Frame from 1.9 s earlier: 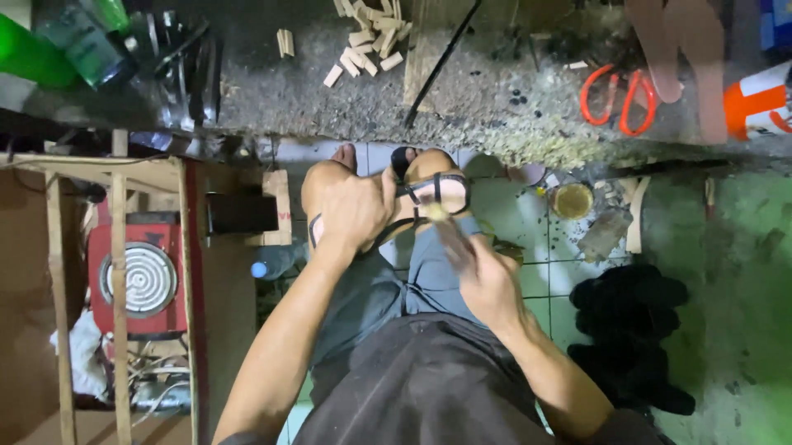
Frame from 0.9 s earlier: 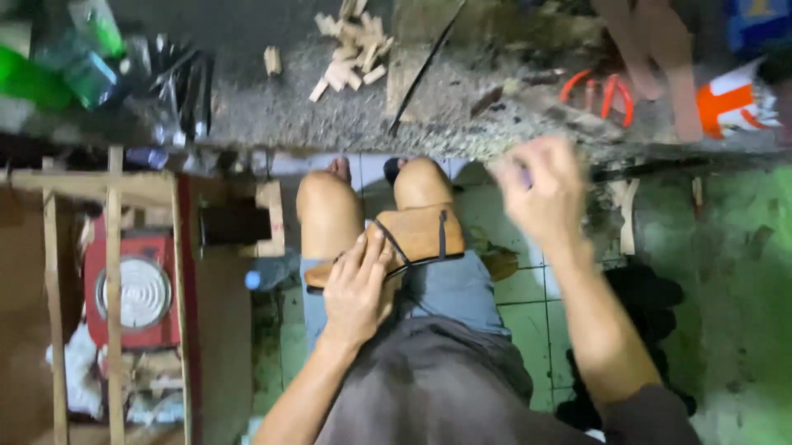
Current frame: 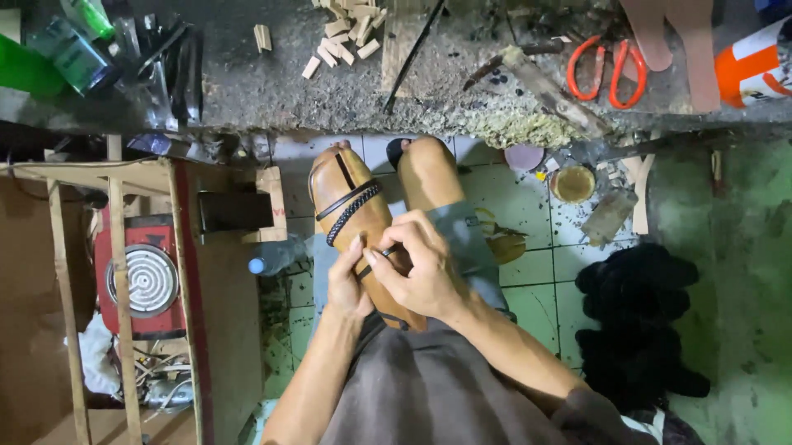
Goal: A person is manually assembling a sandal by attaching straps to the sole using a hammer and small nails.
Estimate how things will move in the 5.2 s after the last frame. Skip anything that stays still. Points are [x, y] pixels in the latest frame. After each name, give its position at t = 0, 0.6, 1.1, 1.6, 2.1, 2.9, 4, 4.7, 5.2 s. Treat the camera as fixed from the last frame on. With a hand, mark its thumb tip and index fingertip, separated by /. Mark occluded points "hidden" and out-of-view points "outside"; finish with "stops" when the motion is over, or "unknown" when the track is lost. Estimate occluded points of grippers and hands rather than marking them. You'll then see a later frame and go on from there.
black-strapped sandal on wooden last: [365, 235] [376, 231] [373, 228] [379, 212] [399, 254] [404, 246] [447, 267] stops
thin black strap: [413, 54] [413, 54] [413, 54] [413, 54] [413, 54] [392, 77] [446, 222] [455, 211] [515, 230]
left hand: [358, 232]/[374, 224] [317, 215]/[377, 190] [337, 193]/[357, 162] [378, 227]/[377, 208] [407, 227]/[403, 215] [385, 227]/[392, 227] [414, 215]/[416, 205] [372, 208]/[378, 203] [396, 232]/[400, 233]
right hand: [371, 253]/[381, 244] [407, 288]/[420, 235] [397, 277]/[408, 238] [426, 287]/[429, 254] [422, 235]/[424, 227] [416, 62]/[393, 63] [462, 234]/[459, 229] [530, 232]/[528, 214] [577, 237]/[582, 223]

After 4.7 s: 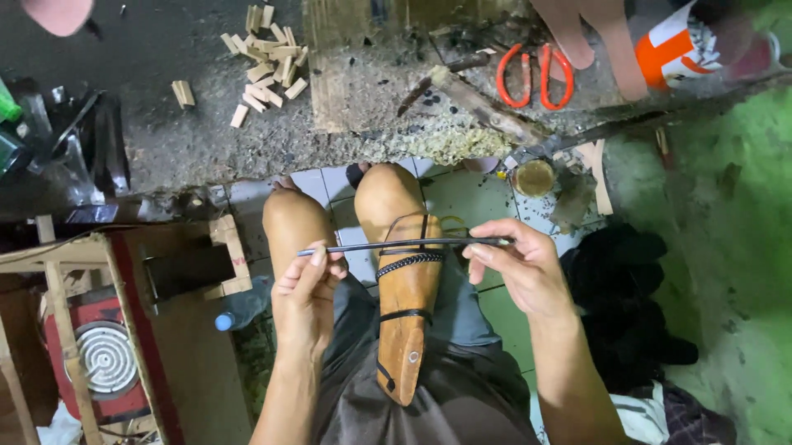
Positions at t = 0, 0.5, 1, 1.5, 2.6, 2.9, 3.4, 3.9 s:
black-strapped sandal on wooden last: [407, 303] [407, 303] [401, 297] [348, 250] [351, 259] [352, 259] [340, 239] [335, 260]
thin black strap: [402, 244] [463, 253] [405, 310] [365, 259] [367, 271] [371, 269] [353, 252] [357, 282]
left hand: [320, 254]/[326, 247] [350, 272]/[355, 272] [403, 306]/[402, 270] [355, 291]/[343, 230] [363, 290]/[357, 267] [359, 289]/[366, 267] [345, 267]/[346, 250] [338, 301]/[306, 234]
right hand: [480, 251]/[475, 233] [523, 252]/[523, 238] [476, 260]/[473, 224] [375, 273]/[377, 282] [374, 280]/[376, 288] [370, 277]/[375, 288] [357, 263]/[365, 266] [359, 267]/[360, 277]

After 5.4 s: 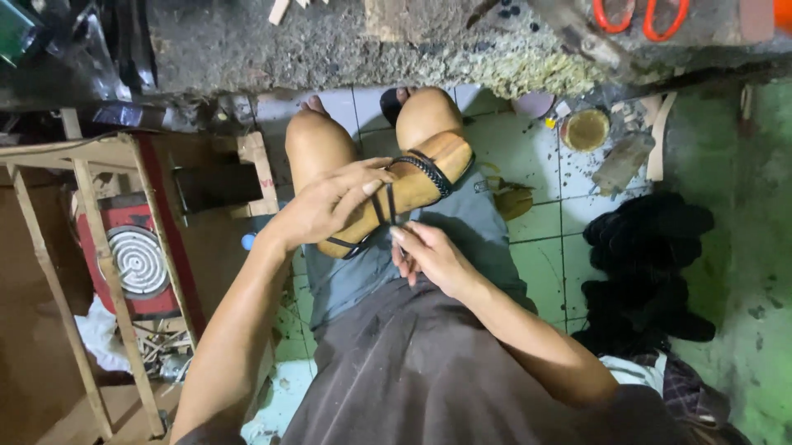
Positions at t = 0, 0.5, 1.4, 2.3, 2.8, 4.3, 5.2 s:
black-strapped sandal on wooden last: [396, 195] [359, 182] [405, 193] [358, 179] [363, 176] [380, 193] [396, 161]
thin black strap: [392, 213] [366, 212] [413, 223] [359, 205] [365, 197] [381, 187] [377, 166]
left hand: [372, 183]/[396, 175] [354, 220]/[361, 179] [387, 227]/[385, 179] [350, 220]/[350, 179] [357, 220]/[351, 169] [379, 226]/[371, 198] [369, 157]/[387, 148]
right hand: [395, 231]/[393, 248] [368, 220]/[366, 235] [430, 274]/[428, 282] [366, 219]/[365, 231] [372, 217]/[369, 229] [363, 162]/[381, 161] [386, 165]/[387, 158]

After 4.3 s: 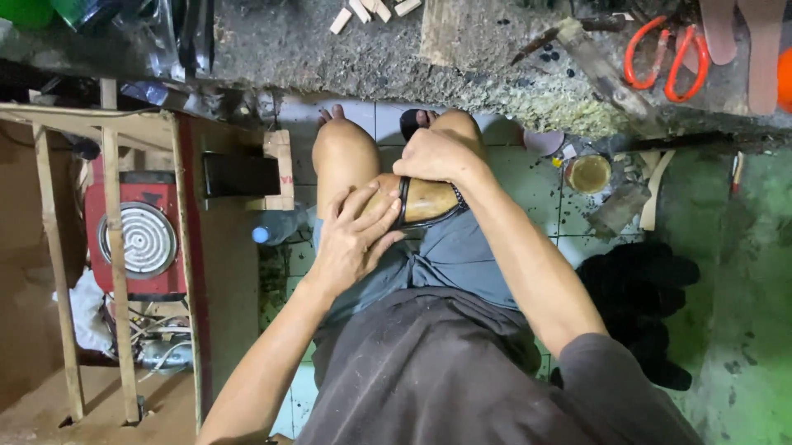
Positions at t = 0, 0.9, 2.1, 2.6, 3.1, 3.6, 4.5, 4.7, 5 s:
black-strapped sandal on wooden last: [406, 203] [435, 173] [416, 174] [413, 177] [422, 181] [428, 175] [436, 205] [427, 223] [426, 221]
wooden-handled hammer: [603, 75] [603, 75] [603, 75] [603, 75] [603, 75] [635, 167] [555, 259] [578, 295] [462, 250]
thin black strap: [403, 198] [414, 176] [407, 171] [406, 174] [411, 172] [415, 173] hidden hidden hidden
left hand: [405, 233]/[403, 205] [409, 167]/[427, 161] [406, 161]/[420, 157] [411, 165]/[423, 160] [408, 167]/[424, 158] [404, 148]/[415, 165] [456, 189]/[425, 155] [420, 190]/[399, 176] [418, 180]/[399, 168]
right hand: [392, 172]/[406, 173] [426, 176]/[427, 169] [419, 165]/[412, 160] [417, 177]/[412, 173] [467, 121]/[467, 135] [588, 167]/[553, 212] [531, 249]/[523, 245] [557, 278]/[540, 271] [467, 267]/[476, 260]

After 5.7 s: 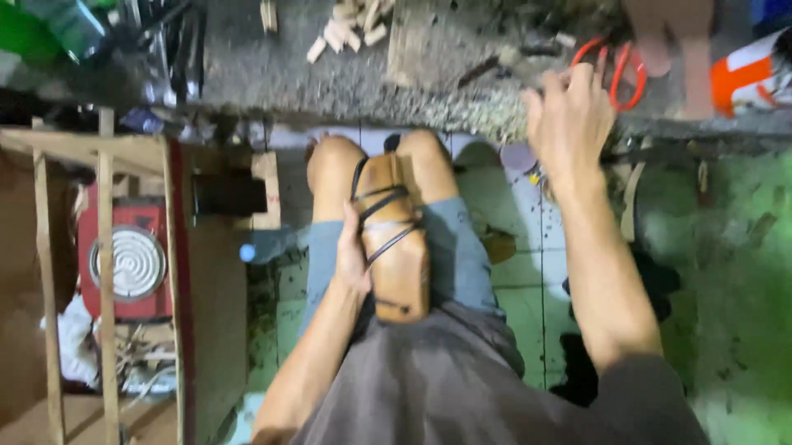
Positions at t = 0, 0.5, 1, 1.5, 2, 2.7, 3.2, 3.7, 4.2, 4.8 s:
black-strapped sandal on wooden last: [391, 237] [356, 214] [337, 200] [355, 198] [368, 214] [387, 188] [401, 213] stops
thin black strap: [396, 241] [354, 176] [326, 172] [331, 188] [344, 206] [371, 203] [387, 202] stops
small tan rectangular piece: [316, 49] [316, 49] [316, 49] [316, 49] [316, 49] [316, 49] [318, 52] [421, 152] [416, 190] [346, 62]
small tan rectangular piece: hidden hidden hidden hidden hidden hidden hidden hidden [413, 196] [440, 155]
left hand: [356, 203]/[394, 193] [323, 175]/[378, 176] [293, 170]/[346, 165] [244, 163]/[291, 134] [294, 169]/[333, 151] [410, 225]/[385, 154] [326, 65]/[318, 64] [405, 156]/[414, 150] [417, 195]/[412, 183] [328, 71]/[328, 47]
right hand: [523, 101]/[544, 91] [403, 246]/[392, 235] [409, 297]/[421, 304] [385, 272]/[414, 228] [388, 261]/[406, 214] [428, 258]/[427, 252] [435, 224]/[432, 220] [442, 203]/[438, 185] [429, 195]/[419, 192] [444, 161]/[443, 154]

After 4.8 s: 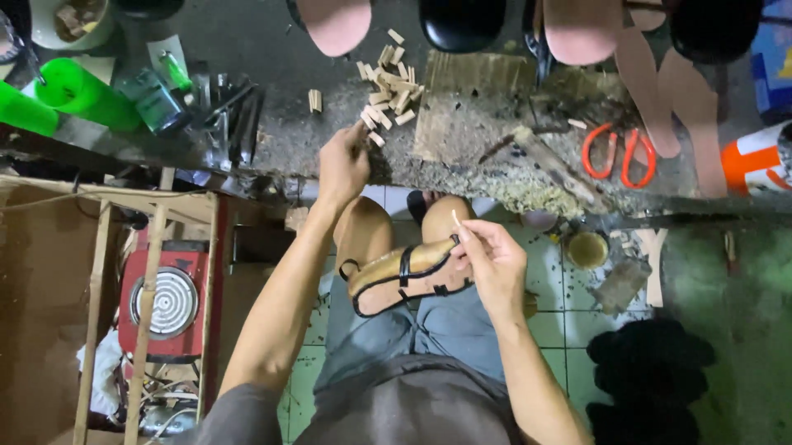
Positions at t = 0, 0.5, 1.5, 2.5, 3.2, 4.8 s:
black-strapped sandal on wooden last: [410, 276] [410, 276] [419, 261] [410, 257] [418, 250] [418, 248]
wooden-handled hammer: [557, 166] [557, 166] [557, 166] [557, 166] [546, 154] [502, 280]
thin black strap: [406, 262] [406, 262] hidden [403, 244] [410, 240] [407, 238]
small tan rectangular piece: [457, 220] [439, 91] stops
dark metal shank strip: hidden [229, 105] [431, 262] [408, 263] [417, 257] [417, 252]
left hand: [360, 143]/[361, 123] [226, 111]/[214, 103] [391, 295]/[359, 251] [369, 254]/[348, 236] [375, 247]/[347, 228] [375, 244]/[340, 227]
right hand: [460, 229]/[460, 221] [452, 179]/[449, 169] [438, 269]/[435, 253] [423, 267]/[426, 242] [541, 160]/[569, 155] [496, 301]/[498, 306]

